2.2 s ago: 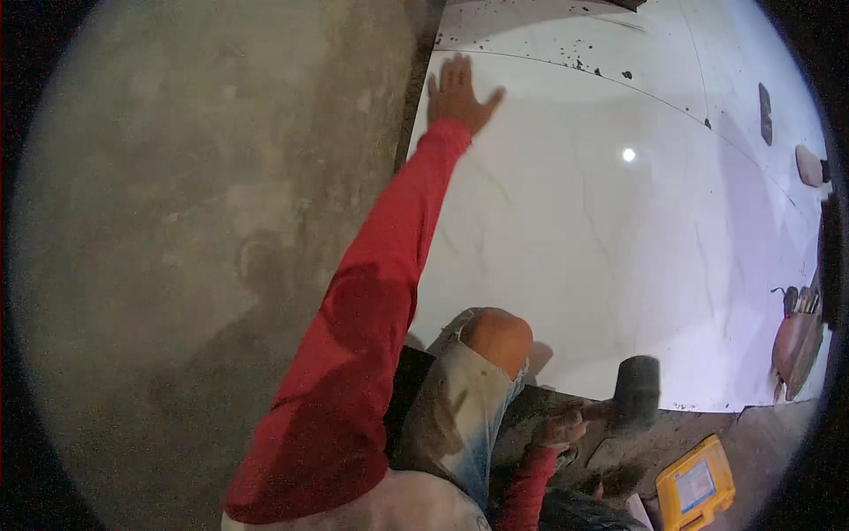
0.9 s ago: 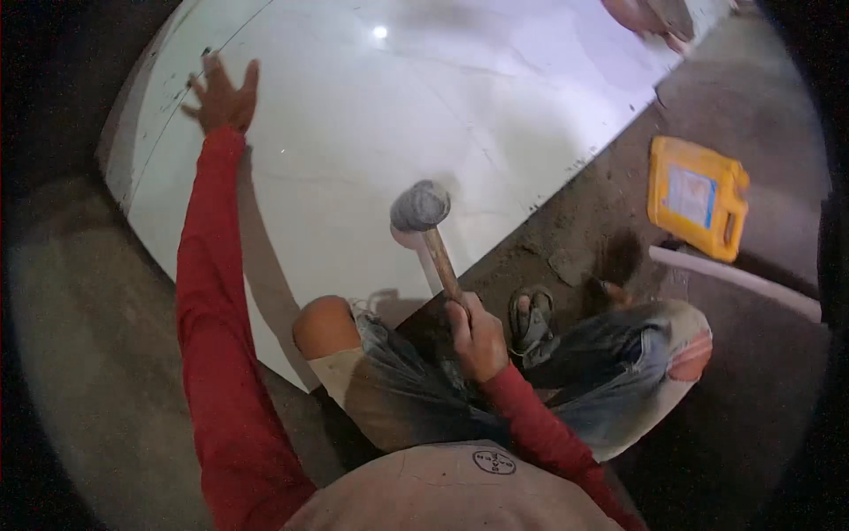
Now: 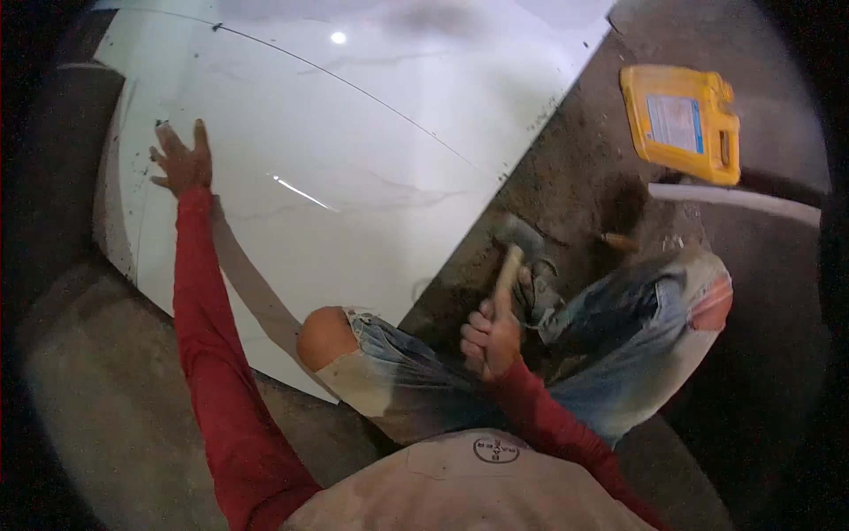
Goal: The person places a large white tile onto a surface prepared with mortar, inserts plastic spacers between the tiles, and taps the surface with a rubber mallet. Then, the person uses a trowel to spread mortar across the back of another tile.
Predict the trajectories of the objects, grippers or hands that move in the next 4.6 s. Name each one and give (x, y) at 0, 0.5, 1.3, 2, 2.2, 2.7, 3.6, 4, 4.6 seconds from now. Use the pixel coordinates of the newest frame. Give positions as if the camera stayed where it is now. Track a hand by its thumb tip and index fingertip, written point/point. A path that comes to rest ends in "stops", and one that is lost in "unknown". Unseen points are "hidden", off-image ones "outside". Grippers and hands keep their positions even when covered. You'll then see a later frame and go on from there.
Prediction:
rubber mallet with wooden handle: (512, 265) (403, 240) (560, 250) (449, 298) (549, 226) (459, 252) (394, 278) (236, 176) (347, 284)
left hand: (203, 123)/(163, 124) (208, 119)/(167, 121) (214, 117)/(172, 116) (217, 118)/(173, 115) (219, 111)/(175, 108) (221, 113)/(178, 110) (313, 355)/(283, 350) (334, 358)/(295, 366) (317, 355)/(284, 362)
right hand: (511, 295)/(492, 310) (427, 286)/(433, 274) (535, 289)/(515, 295) (484, 338)/(489, 333) (511, 289)/(520, 279) (453, 291)/(460, 277) (413, 314)/(416, 302) (323, 197)/(335, 180) (403, 289)/(396, 277)

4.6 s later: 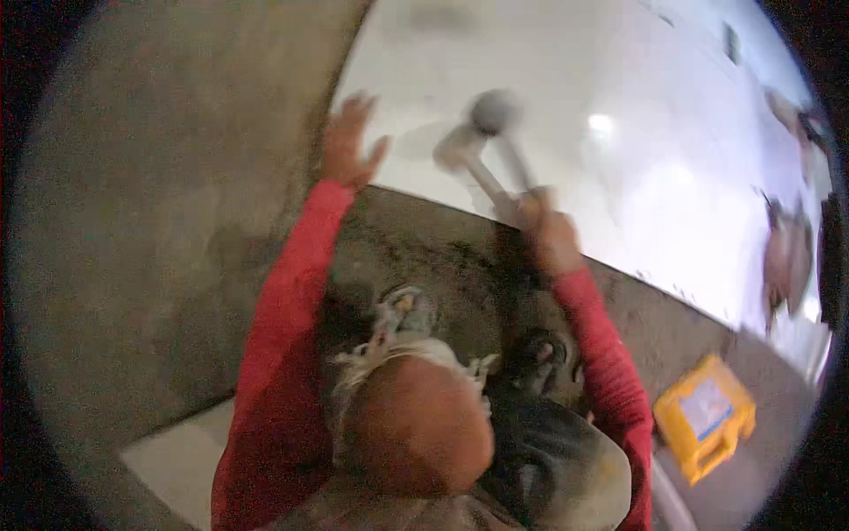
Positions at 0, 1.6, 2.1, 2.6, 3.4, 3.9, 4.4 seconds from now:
rubber mallet with wooden handle: (505, 146) (627, 310) (622, 307) (547, 233) (487, 148) (576, 71) (484, 36)
left hand: (382, 140)/(371, 101) (406, 200)/(410, 132) unknown
right hand: (520, 203)/(520, 196) (654, 345)/(656, 330) (652, 343)/(657, 329) (541, 283)/(555, 276) (490, 193)/(510, 192) (561, 136)/(576, 145) (496, 94)/(520, 104)

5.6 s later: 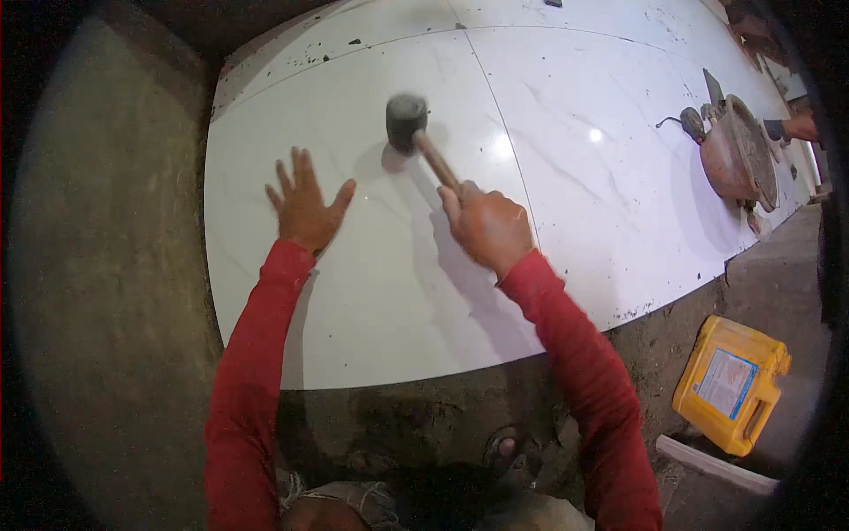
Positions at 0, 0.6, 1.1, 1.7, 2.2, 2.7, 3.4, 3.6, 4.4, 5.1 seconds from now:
rubber mallet with wooden handle: (424, 146) (592, 73) (497, 121) (445, 206) (479, 225) (457, 210) (425, 265) (398, 295) (318, 340) (321, 391)
left hand: (351, 188)/(306, 152) (439, 36)/(414, 13) (452, 50)/(454, 29) (460, 51)/(462, 32) (467, 50)/(456, 26) (455, 56)/(440, 27) (338, 108)/(316, 83) (291, 186)/(271, 155) (273, 341)/(238, 317) (274, 368)/(244, 351)
right hand: (450, 186)/(466, 185) (585, 93)/(569, 108) (510, 189)/(521, 157) (469, 285)/(476, 238) (496, 294)/(509, 248) (489, 287)/(497, 240) (455, 342)/(465, 303) (430, 360)/(436, 322) (378, 380)/(389, 371) (370, 413)/(385, 402)

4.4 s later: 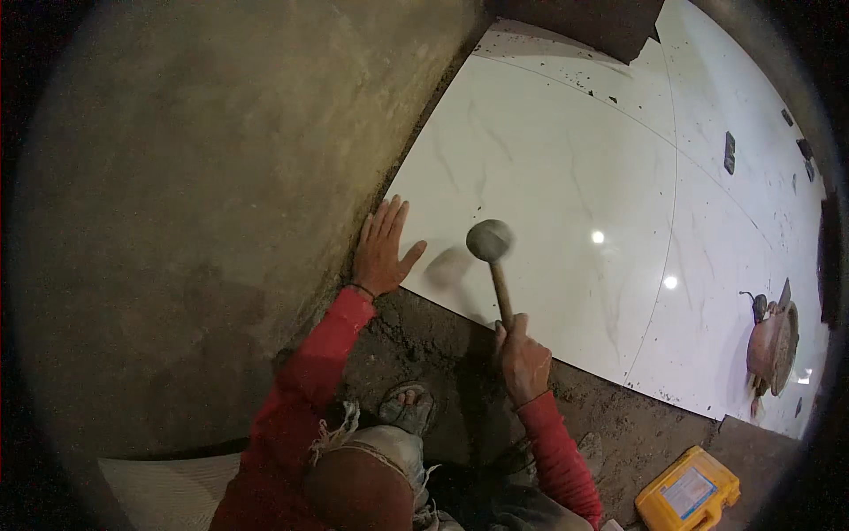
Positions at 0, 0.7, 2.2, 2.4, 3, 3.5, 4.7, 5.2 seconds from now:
rubber mallet with wooden handle: (496, 269) (484, 307) (708, 365) stops
bucket of mortar: (772, 348) (772, 348) (772, 348) (772, 348) (772, 348) (767, 346) (746, 382) (746, 382)
left hand: (421, 246)/(405, 205) (395, 267)/(379, 234) (428, 263)/(414, 227) (428, 265)/(418, 229) (418, 271)/(422, 275) (389, 368)/(388, 369) (523, 340)/(527, 332) (569, 372)/(581, 364)
right hand: (501, 333)/(514, 331) (483, 354)/(501, 351) (628, 304)/(663, 301) (607, 343)/(646, 343) (771, 371)/(763, 367) (775, 382)/(770, 372) (598, 387)/(591, 375) (591, 381)/(592, 364)

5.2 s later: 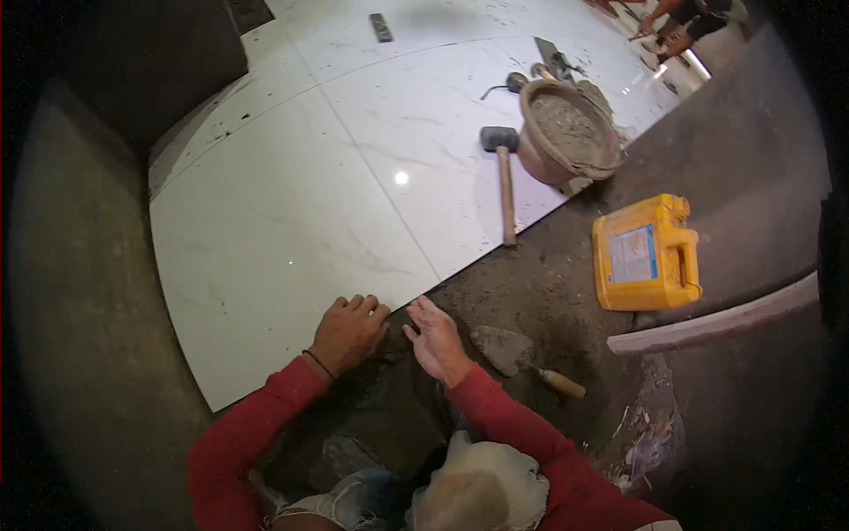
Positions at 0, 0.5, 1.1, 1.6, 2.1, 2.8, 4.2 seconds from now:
left hand: (385, 326)/(386, 311) (405, 309)/(410, 275) (418, 294)/(431, 261) (415, 296)/(435, 248) (420, 296)/(434, 245) (421, 294)/(438, 243) (451, 208)/(429, 222)
right hand: (417, 308)/(413, 292) (416, 324)/(412, 302) (421, 332)/(414, 305) (424, 326)/(416, 304) (423, 322)/(418, 300) (430, 329)/(420, 301) (408, 278)/(403, 277)

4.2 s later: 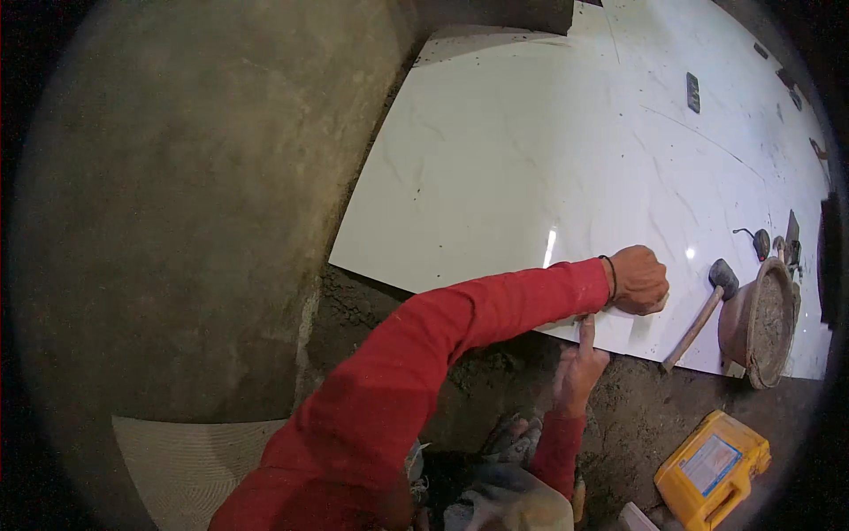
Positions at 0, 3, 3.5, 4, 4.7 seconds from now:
pointed trowel with wooden handle: (578, 491) (628, 452) (786, 374) (782, 387) hidden
large white marble-look tile: (491, 179) (277, 101) (286, 101) (288, 112) (300, 111)
left hand: (662, 298)/(639, 291) (129, 107)/(139, 69) (149, 89)/(164, 45) (149, 85)/(164, 44) (164, 77)/(175, 42)
right hand: (590, 319)/(585, 313) (575, 490)/(568, 494) (784, 406)/(784, 420) (762, 399)/(760, 398) (818, 297)/(815, 298)

